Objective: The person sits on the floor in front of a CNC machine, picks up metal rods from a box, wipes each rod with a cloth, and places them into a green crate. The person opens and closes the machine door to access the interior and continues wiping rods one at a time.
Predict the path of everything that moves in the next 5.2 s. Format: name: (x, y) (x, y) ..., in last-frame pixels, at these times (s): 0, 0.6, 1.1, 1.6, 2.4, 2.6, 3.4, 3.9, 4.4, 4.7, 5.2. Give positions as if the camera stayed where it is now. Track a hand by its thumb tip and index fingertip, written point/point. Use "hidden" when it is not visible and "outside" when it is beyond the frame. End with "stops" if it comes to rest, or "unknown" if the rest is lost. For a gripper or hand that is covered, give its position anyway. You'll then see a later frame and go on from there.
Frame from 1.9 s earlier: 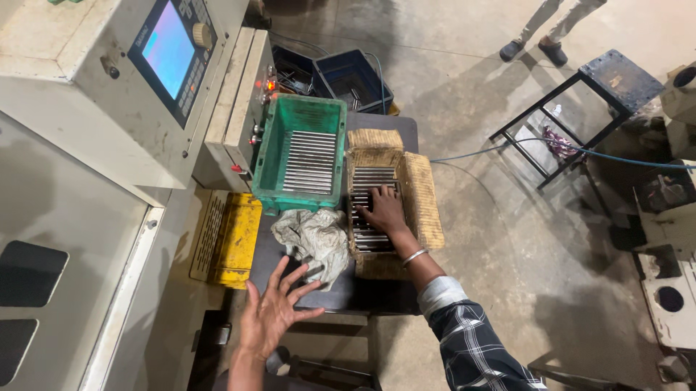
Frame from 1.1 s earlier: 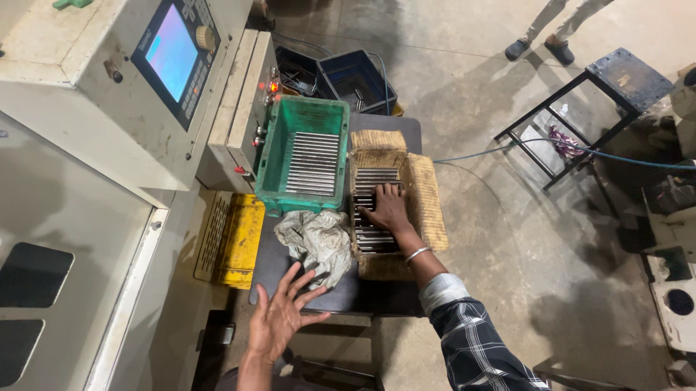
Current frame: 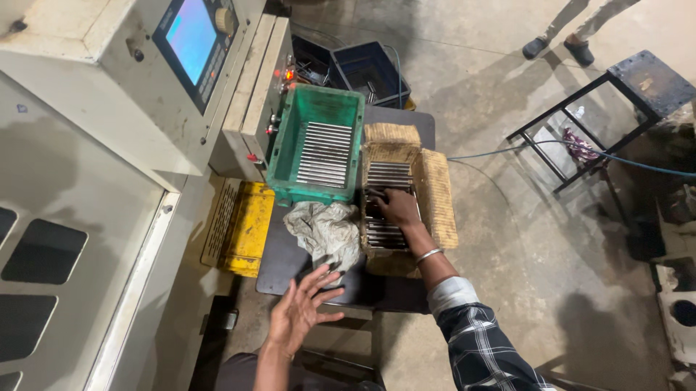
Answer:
dull steel rod: hidden (409, 180) (315, 308) (293, 332) (257, 383) (259, 376) outside outside outside outside outside
dull steel rod: hidden (403, 181) (308, 306) (287, 332) (250, 385) (252, 378) outside outside outside outside outside
left hand: (292, 279)/(327, 266) (296, 288)/(327, 282) (286, 312)/(305, 307) (267, 379)/(272, 355) outside outside outside outside outside outside outside
right hand: (374, 198)/(385, 199) (400, 182)/(392, 203) (308, 305)/(300, 298) (287, 325)/(291, 282) (245, 371)/(232, 349) (250, 371)/(238, 321) outside outside outside outside outside

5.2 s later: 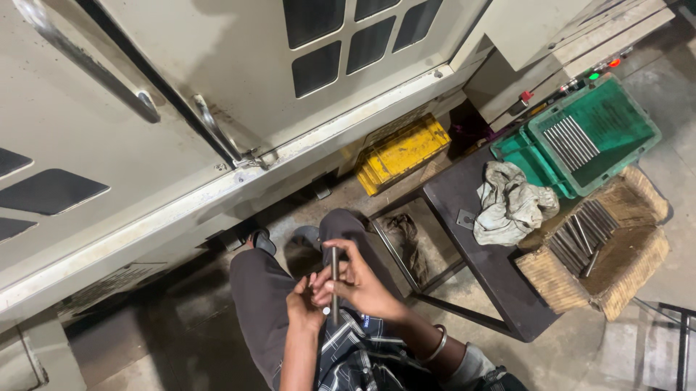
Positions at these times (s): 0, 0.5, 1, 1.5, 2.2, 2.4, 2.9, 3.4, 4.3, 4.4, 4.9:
dull steel rod: (335, 286) (333, 287) (337, 266) (312, 255) (314, 262) (317, 261) (319, 260) (319, 257) (333, 241) (357, 217) (346, 236)
dull steel rod: (324, 304) (324, 304) (303, 296) (260, 268) (306, 273) (304, 277) (307, 280) (304, 279) (285, 273) (261, 284) (218, 293)
left hand: (304, 278)/(314, 276) (303, 276)/(313, 276) (282, 270)/(287, 264) (229, 252)/(238, 243) (284, 257)/(290, 255) (284, 257)/(293, 255) (283, 258)/(290, 254) (281, 255)/(287, 253) (269, 255)/(276, 252) (237, 259)/(247, 251) (227, 282)/(228, 281)
right hand: (328, 285)/(325, 243) (326, 287)/(324, 245) (335, 257)/(331, 227) (308, 244)/(302, 223) (311, 267)/(317, 219) (311, 265)/(322, 218) (315, 263)/(322, 216) (316, 263)/(320, 215) (329, 236)/(325, 199) (354, 224)/(341, 186) (339, 235)/(340, 201)

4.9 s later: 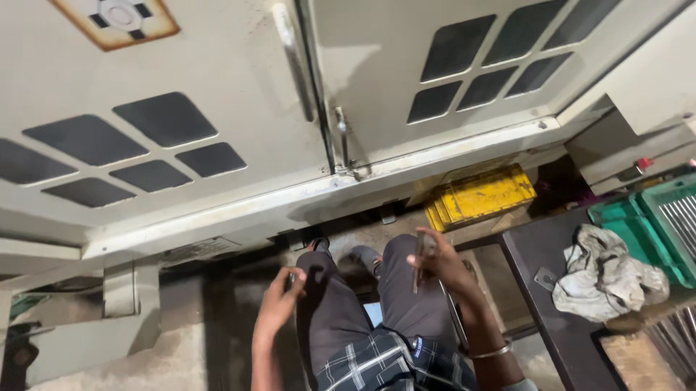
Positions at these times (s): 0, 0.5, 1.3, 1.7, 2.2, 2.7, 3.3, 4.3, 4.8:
dull steel rod: (418, 263) (412, 267) hidden hidden hidden hidden hidden hidden (329, 162)
dull steel rod: (291, 282) (298, 277) (305, 142) (307, 149) (304, 136) (299, 134) (299, 134) (293, 137) (277, 161)
cream sliding machine door with windows and short handle: (462, 74) (462, 74) (462, 74) (462, 74) (462, 74) (462, 74) (462, 74) (464, 33) (482, 29)
cream sliding machine door with windows and long handle: (174, 119) (174, 119) (141, 67) (168, 86) (167, 98) (143, 71) (136, 61) (150, 73) (129, 90)
left hand: (302, 275)/(301, 275) (312, 266)/(312, 266) (333, 136)/(317, 110) (340, 142)/(311, 111) (333, 127)/(313, 101) (326, 129)/(311, 102) (319, 127)/(313, 108) (314, 128)/(307, 112) (282, 131)/(268, 113)
right hand: (413, 260)/(419, 228) (400, 261)/(412, 226) (317, 182)/(315, 151) (316, 177)/(318, 164) (319, 184)/(322, 151) (323, 188)/(324, 150) (316, 186)/(314, 152) (320, 180)/(320, 151) (324, 179)/(324, 138)

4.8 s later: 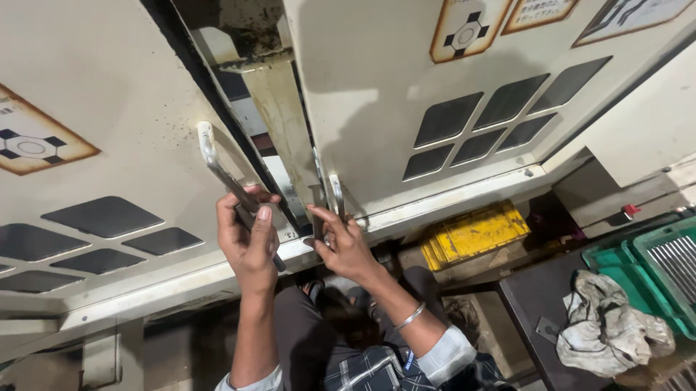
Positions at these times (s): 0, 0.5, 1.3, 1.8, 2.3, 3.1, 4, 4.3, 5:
dull steel rod: (318, 226) (329, 219) (414, 199) (453, 191) (307, 305) (74, 121) (45, 148) (49, 144) (49, 144)
dull steel rod: (261, 239) (238, 247) (36, 304) hidden hidden (62, 285) (68, 293) (79, 288) (155, 287)
shiny machined steel rod: hidden hidden (46, 151) (46, 151) (46, 151) (34, 148) (68, 154) (80, 157) (249, 286)
cream sliding machine door with windows and short handle: (462, 109) (468, 108) (521, 107) (528, 148) (505, 142) stops
cream sliding machine door with windows and long handle: (109, 168) (98, 180) outside outside outside stops
left hand: (266, 208)/(252, 190) (241, 212)/(234, 200) (19, 268)/(14, 278) unknown
right hand: (313, 242)/(312, 203) (315, 239)/(319, 204) (381, 205)/(394, 179) (409, 192)/(428, 168) (251, 271)/(263, 244) outside outside outside (131, 323)/(146, 292)

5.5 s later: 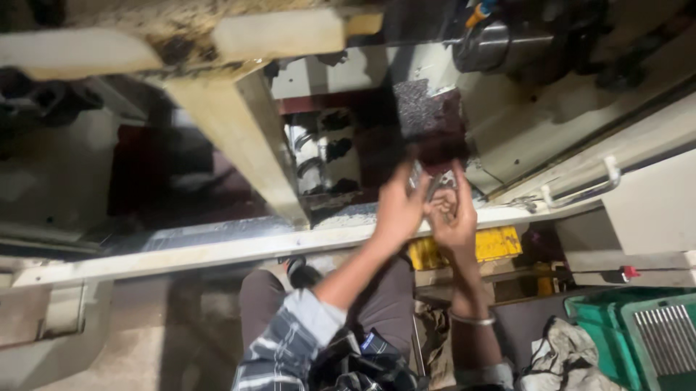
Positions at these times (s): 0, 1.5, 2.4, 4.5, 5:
dull steel rod: (434, 187) (425, 108) hidden hidden hidden
shiny machined steel rod: (414, 176) (385, 201) (387, 206) (18, 383) (29, 321)
left hand: (424, 177)/(414, 156) (367, 196)/(363, 203) (366, 198)/(360, 199) outside outside
right hand: (429, 207)/(456, 166) (428, 111)/(443, 90) (408, 58)/(403, 40) unknown

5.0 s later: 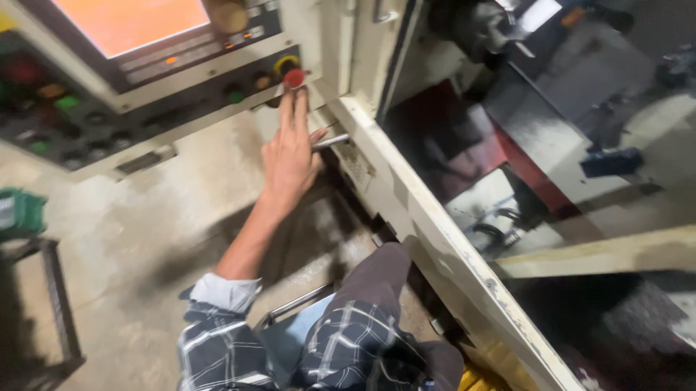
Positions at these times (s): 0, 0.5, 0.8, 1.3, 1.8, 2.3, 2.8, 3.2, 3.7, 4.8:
shiny machined steel rod: (329, 141) (387, 7) (438, 122) (532, 268) (456, 285) outside outside outside outside outside
shiny machined steel rod: hidden hidden hidden (616, 361) (533, 377) outside outside outside outside outside
cream sliding machine door with windows and short handle: hidden hidden outside outside (604, 295) stops
cream sliding machine door with windows and long handle: (381, 49) (380, 45) (424, 69) (538, 114) (537, 257) stops
left hand: (317, 129)/(300, 86) (411, 16)/outside (470, 115)/(474, 92) (568, 279)/(596, 255) (500, 302)/(499, 287) outside outside outside outside outside

